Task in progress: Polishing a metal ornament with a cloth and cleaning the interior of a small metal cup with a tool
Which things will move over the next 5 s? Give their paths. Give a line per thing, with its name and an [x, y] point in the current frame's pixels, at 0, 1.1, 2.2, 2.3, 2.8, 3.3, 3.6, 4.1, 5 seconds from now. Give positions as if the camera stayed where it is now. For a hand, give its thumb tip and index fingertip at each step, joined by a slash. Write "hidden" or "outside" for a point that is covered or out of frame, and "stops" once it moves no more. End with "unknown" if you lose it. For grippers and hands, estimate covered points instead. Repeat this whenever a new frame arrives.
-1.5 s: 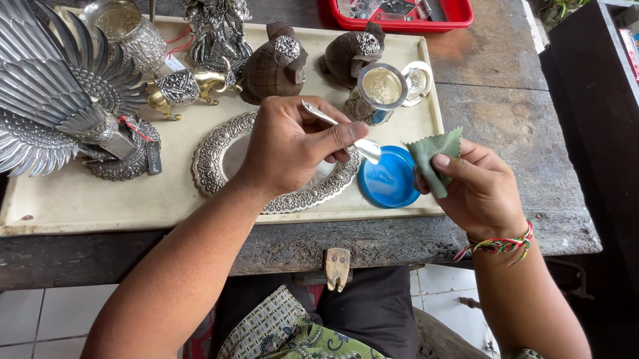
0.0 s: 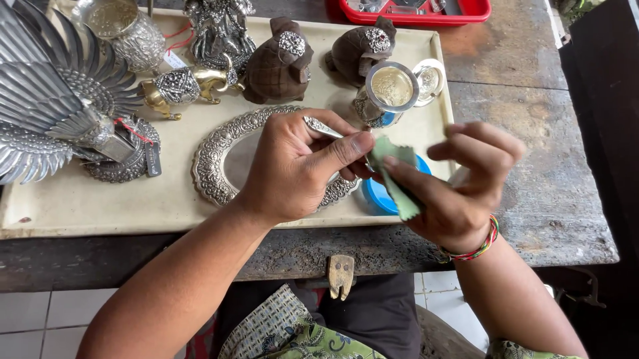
small ornate silver spoon: [341, 138] [340, 136] [351, 154] [350, 154] [352, 151] [349, 144] [352, 147] [354, 150] [344, 138]
green polishing cloth: [395, 174] [390, 153] [378, 178] [377, 177] [376, 181] [381, 175] [438, 155] [400, 166] [426, 185]
left hand: [370, 139]/[364, 147] [367, 133]/[366, 143] [375, 149]/[362, 162] [371, 148]/[360, 160] [374, 149]/[352, 167] [367, 144]/[347, 164] [345, 124]/[338, 157] [352, 132]/[314, 165] [339, 112]/[321, 150]
right hand: [386, 172]/[392, 160] [388, 214]/[382, 182] [382, 169]/[381, 171] [383, 169]/[378, 169] [380, 175]/[379, 174] [389, 176]/[379, 172] [461, 140]/[421, 151] [403, 169]/[400, 183] [428, 191]/[455, 180]

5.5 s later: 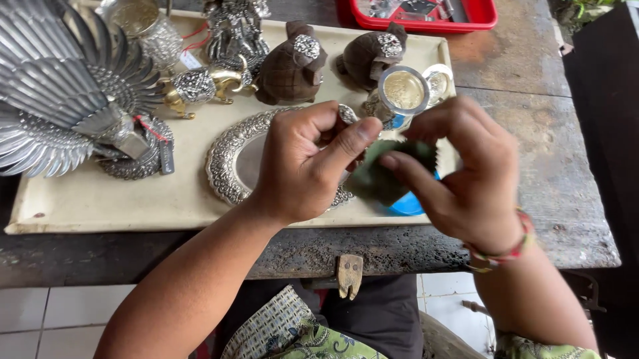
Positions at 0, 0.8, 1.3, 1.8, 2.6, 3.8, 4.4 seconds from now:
small ornate silver spoon: [354, 125] [379, 126] [424, 100] [433, 125] [398, 146] [357, 169] [366, 172]
green polishing cloth: [389, 171] [385, 156] [386, 143] [390, 132] [381, 157] [355, 128] [356, 131]
left hand: [374, 126]/[351, 158] [400, 160]/[390, 156] [392, 136]/[336, 125] [383, 134]/[383, 128] [396, 154]/[383, 156] [351, 105]/[353, 108] [351, 114]/[360, 97]
right hand: [384, 152]/[411, 141] [410, 141]/[413, 153] [406, 142]/[404, 142] [418, 134]/[417, 121] [406, 138]/[404, 144] [370, 178]/[386, 191] [380, 180]/[401, 192]

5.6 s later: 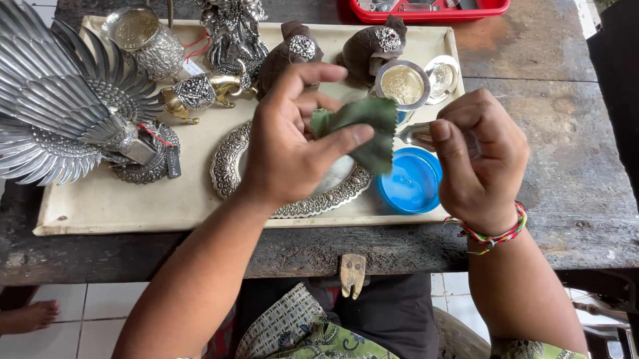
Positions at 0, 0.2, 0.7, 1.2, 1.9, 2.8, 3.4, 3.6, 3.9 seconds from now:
small ornate silver spoon: [405, 133] [408, 131] [397, 142] [394, 162] [380, 150] [384, 173] [407, 111] [424, 100] [387, 112]
green polishing cloth: [363, 130] [369, 118] [391, 166] [367, 149] [360, 123] [360, 123] [379, 111] [372, 126] [363, 113]
left hand: [368, 132]/[340, 78] [372, 126]/[307, 100] [388, 147]/[380, 146] [365, 141]/[374, 126] [354, 120]/[341, 115] [340, 104]/[329, 120] [346, 105]/[350, 103] [357, 118]/[340, 130] [344, 103]/[339, 115]
right hand: [442, 120]/[444, 136] [445, 119]/[445, 138] [404, 140]/[411, 150] [402, 148]/[402, 163] [390, 160]/[403, 177] [382, 170]/[395, 186] [414, 113]/[422, 118] [409, 101]/[412, 113] [405, 106]/[400, 118]

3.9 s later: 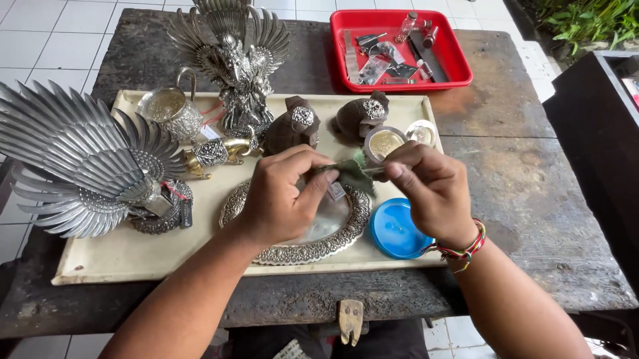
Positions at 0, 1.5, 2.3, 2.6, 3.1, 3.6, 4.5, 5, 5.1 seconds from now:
small ornate silver spoon: [373, 171] [370, 200] [369, 194] [372, 196] [369, 192] [372, 187] [376, 192] stops
green polishing cloth: [352, 173] [343, 192] [342, 180] [346, 182] [337, 186] [343, 191] [349, 187] [358, 183] [355, 193]
left hand: [336, 165]/[333, 174] [341, 199]/[330, 202] [332, 190]/[327, 192] [336, 193]/[328, 193] [332, 185]/[317, 182] [344, 190]/[348, 182] [343, 193]/[349, 179] [339, 191]/[346, 181] [336, 190]/[339, 178]
right hand: [388, 165]/[385, 175] [387, 195]/[381, 203] [386, 192]/[382, 199] [388, 191]/[382, 199] [382, 190]/[377, 200] [382, 183]/[379, 193] [386, 189]/[387, 197] [398, 181]/[399, 194] [393, 187]/[395, 197]

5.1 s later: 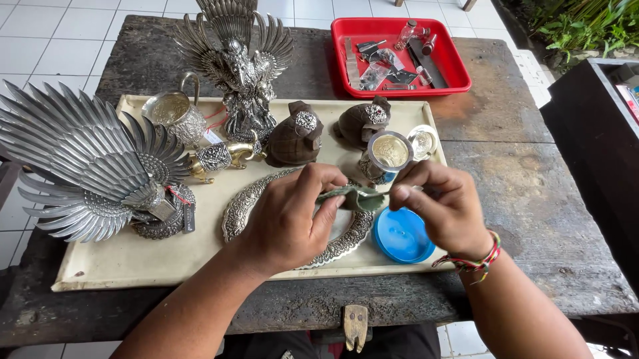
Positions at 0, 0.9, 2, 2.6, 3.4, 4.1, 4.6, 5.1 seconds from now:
small ornate silver spoon: [381, 193] [378, 206] [384, 189] [379, 184] [351, 200] [347, 208] [346, 210] [347, 213]
green polishing cloth: [359, 197] [352, 207] [357, 203] [358, 196] [372, 208] [361, 210] [361, 216] [362, 218]
left hand: [339, 195]/[343, 182] [353, 202]/[354, 205] [351, 200]/[339, 213] [355, 197]/[342, 211] [336, 181]/[332, 206] [342, 196]/[331, 213] stops
right hand: [396, 191]/[398, 202] [392, 205]/[394, 209] [361, 212]/[359, 193] [364, 198]/[359, 202] [368, 208]/[369, 204] [360, 208]/[361, 218] [361, 216]/[364, 224] [363, 213]/[372, 227]

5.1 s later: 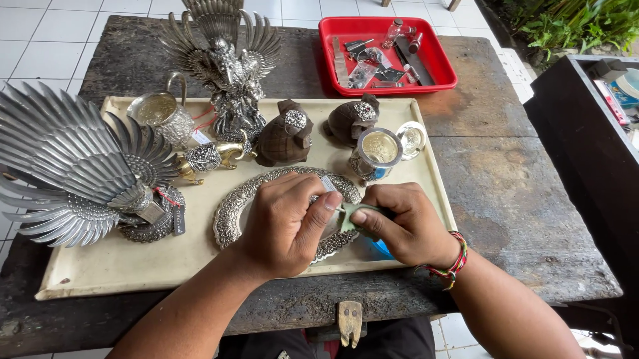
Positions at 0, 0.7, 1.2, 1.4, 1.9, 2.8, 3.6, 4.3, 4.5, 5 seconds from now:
small ornate silver spoon: [339, 209] [340, 208] [334, 205] [336, 210] [335, 210] [337, 213] [355, 164] [351, 175] [357, 177] [355, 178]
green polishing cloth: [354, 215] [350, 217] [347, 212] [350, 219] [343, 226] [344, 222] [361, 191] [392, 161] [393, 165] [392, 174]
left hand: [332, 194]/[322, 213] [334, 189]/[325, 210] [327, 186]/[316, 206] [328, 189]/[317, 213] [328, 185]/[319, 210] [335, 195]/[318, 215] [354, 197]/[359, 181] [331, 189]/[333, 197] [331, 192]/[334, 201] [333, 196]/[324, 207]
right hand: [356, 210]/[364, 224] [348, 214]/[348, 218] [350, 211]/[343, 209] [352, 213]/[358, 228] [347, 217]/[358, 235] [349, 218]/[353, 226] [362, 198]/[363, 220] [420, 153]/[388, 152] [420, 153]/[382, 151] [425, 182]/[377, 145]

